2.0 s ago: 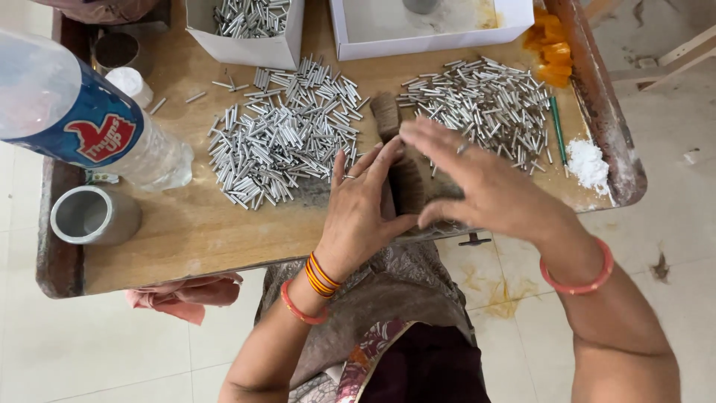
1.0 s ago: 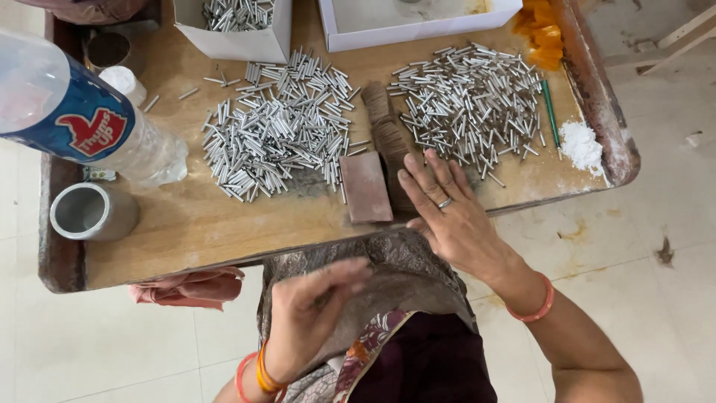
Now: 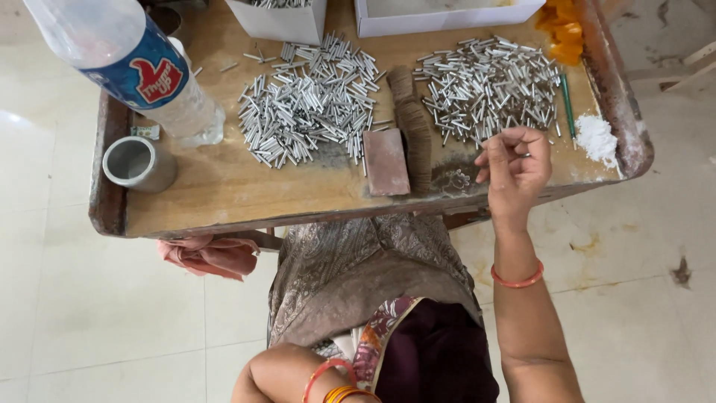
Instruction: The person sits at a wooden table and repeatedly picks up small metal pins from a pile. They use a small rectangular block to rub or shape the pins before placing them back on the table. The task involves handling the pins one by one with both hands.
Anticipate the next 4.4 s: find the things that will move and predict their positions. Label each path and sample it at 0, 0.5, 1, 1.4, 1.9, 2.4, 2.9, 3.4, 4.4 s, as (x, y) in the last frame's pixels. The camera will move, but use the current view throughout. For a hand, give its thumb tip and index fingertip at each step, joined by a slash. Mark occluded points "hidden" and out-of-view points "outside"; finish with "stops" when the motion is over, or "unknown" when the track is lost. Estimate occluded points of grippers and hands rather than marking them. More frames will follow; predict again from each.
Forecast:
right hand: (495, 139)/(508, 136) (495, 140)/(506, 134) (492, 140)/(503, 135) (483, 146)/(494, 139) (482, 146)/(494, 140) (417, 220)/(428, 162) (483, 150)/(457, 111) (464, 138)/(448, 97) (582, 175)/(588, 158)

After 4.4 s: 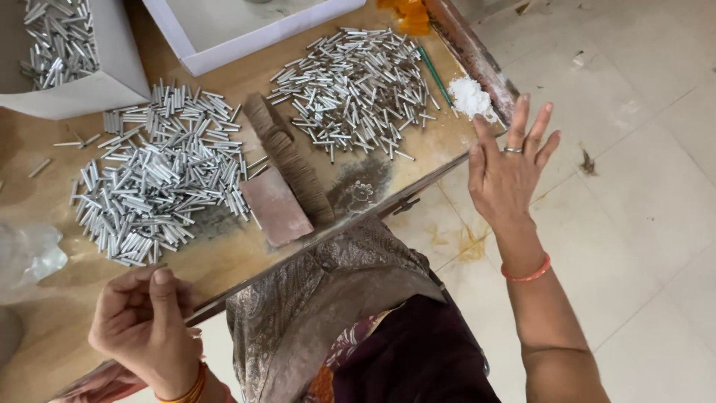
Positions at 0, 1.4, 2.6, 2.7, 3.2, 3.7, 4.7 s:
small tuft of brown bristles: hidden hidden hidden (341, 255) (339, 286) (372, 206) (375, 202)
left hand: (162, 268)/(163, 279) (320, 217)/(309, 193) (319, 273)/(300, 247) (346, 278)/(314, 235) (323, 284)/(299, 251) (205, 246)/(202, 229) (227, 210)/(177, 174)
right hand: (477, 144)/(476, 124) (333, 212)/(323, 200) (355, 238)/(352, 234) (350, 258)/(344, 250) (337, 297)/(333, 281) (370, 211)/(370, 209) (366, 206)/(369, 202)

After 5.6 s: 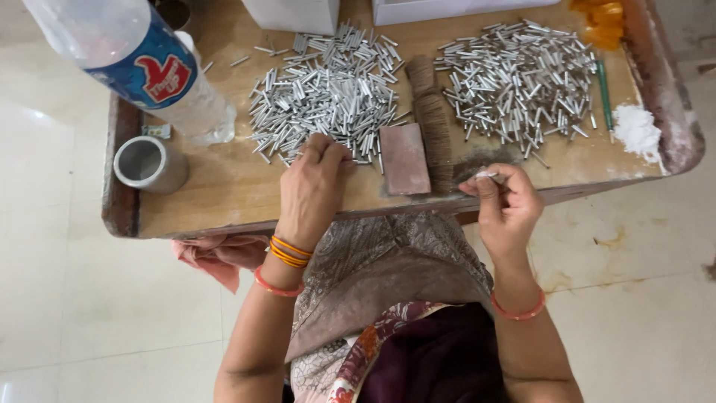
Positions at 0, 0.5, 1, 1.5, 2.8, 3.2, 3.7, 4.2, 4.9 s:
small metal pin: hidden (432, 224) (431, 221) (417, 220) (408, 223) (408, 221) hidden hidden hidden
small tuft of brown bristles: (491, 176) (462, 218) (450, 220) hidden hidden hidden hidden hidden hidden
left hand: (352, 164)/(347, 158) (426, 229)/(417, 204) (422, 227)/(381, 193) (404, 219)/(368, 199) (400, 223)/(359, 195) (399, 221)/(371, 198) (436, 181)/(416, 129) (435, 156)/(439, 128) (441, 164)/(434, 133)
right hand: (482, 175)/(484, 174) (454, 221)/(455, 218) (442, 217)/(445, 215) (426, 231)/(427, 203) (411, 235)/(415, 203) (424, 212)/(421, 203) (485, 152)/(483, 108) (450, 157)/(447, 140) (478, 174)/(480, 161)

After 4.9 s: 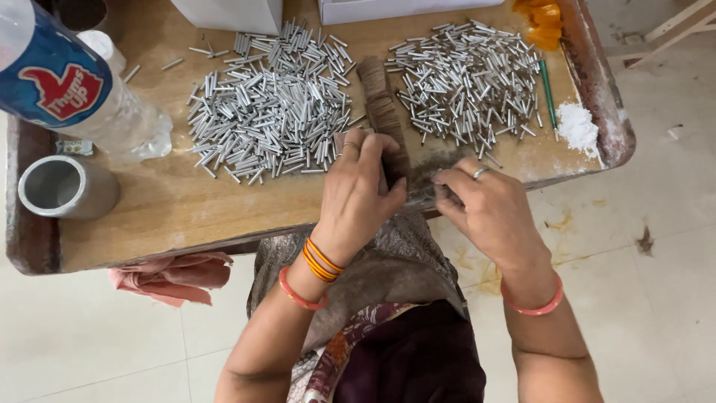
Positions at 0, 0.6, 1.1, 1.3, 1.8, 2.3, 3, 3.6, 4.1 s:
small metal pin: hidden hidden hidden hidden (339, 183) (394, 233) (376, 230) (376, 243) hidden
small tuft of brown bristles: hidden hidden (401, 241) (400, 247) (449, 201) (415, 225) hidden hidden hidden
left hand: (399, 179)/(390, 147) (394, 237)/(377, 192) (387, 235)/(369, 202) (385, 241)/(372, 213) (327, 190)/(330, 186) (387, 237)/(351, 208) (370, 230)/(330, 222) (367, 242)/(324, 225) (383, 213)/(345, 192)
right hand: (437, 187)/(439, 174) (420, 222)/(423, 214) (396, 247)/(402, 232) (401, 236)/(404, 233) (435, 202)/(436, 197) (410, 228)/(412, 222) (384, 237)/(387, 227) (386, 248)/(385, 232) (434, 162)/(452, 126)

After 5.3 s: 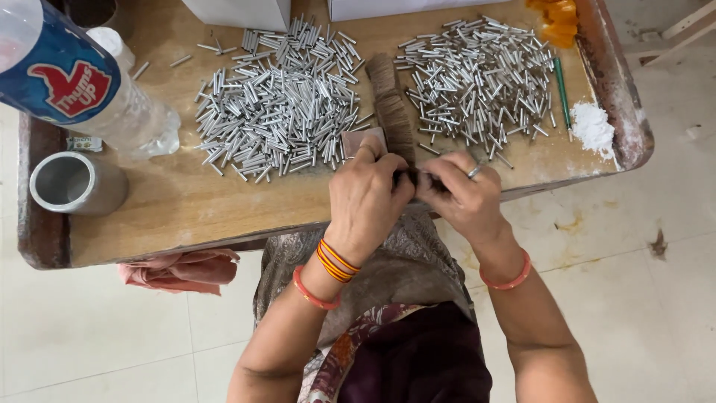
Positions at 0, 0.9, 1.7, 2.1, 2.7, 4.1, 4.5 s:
small tuft of brown bristles: (414, 177) (428, 234) (457, 185) (442, 223) (422, 235) (401, 224) (402, 233)
left hand: (405, 178)/(403, 167) (420, 241)/(391, 188) (302, 178)/(299, 165) (384, 234)/(383, 224) (389, 240)/(347, 216) (383, 240)/(392, 229) (390, 246)/(402, 236)
right hand: (423, 173)/(428, 167) (428, 243)/(434, 239) (450, 185)/(452, 183) (430, 228)/(431, 223) (413, 235)/(416, 230) (417, 231)/(415, 215) (412, 235)/(412, 230)

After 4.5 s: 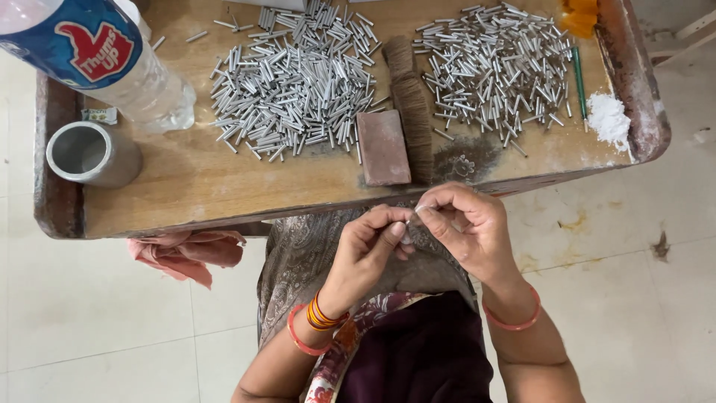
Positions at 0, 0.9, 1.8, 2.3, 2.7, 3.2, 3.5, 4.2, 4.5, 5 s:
small metal pin: (406, 223) hidden (399, 224) (400, 236) hidden hidden hidden hidden hidden hidden
left hand: (402, 226)/(414, 217) (395, 211)/(397, 224) (393, 227)/(375, 200) (396, 233)/(367, 214) (381, 224)/(355, 207) (416, 205)/(383, 166) (417, 187)/(401, 139) (424, 169)/(425, 147) (425, 170)/(422, 156) (416, 210)/(406, 179)
right hand: (425, 215)/(425, 210) (437, 204)/(435, 206) (407, 229)/(411, 221) (411, 245)/(411, 233) (387, 249)/(392, 213) (473, 167)/(494, 125) (471, 163)/(466, 117) (434, 171)/(435, 156) (443, 165)/(447, 160) (457, 186)/(459, 174)

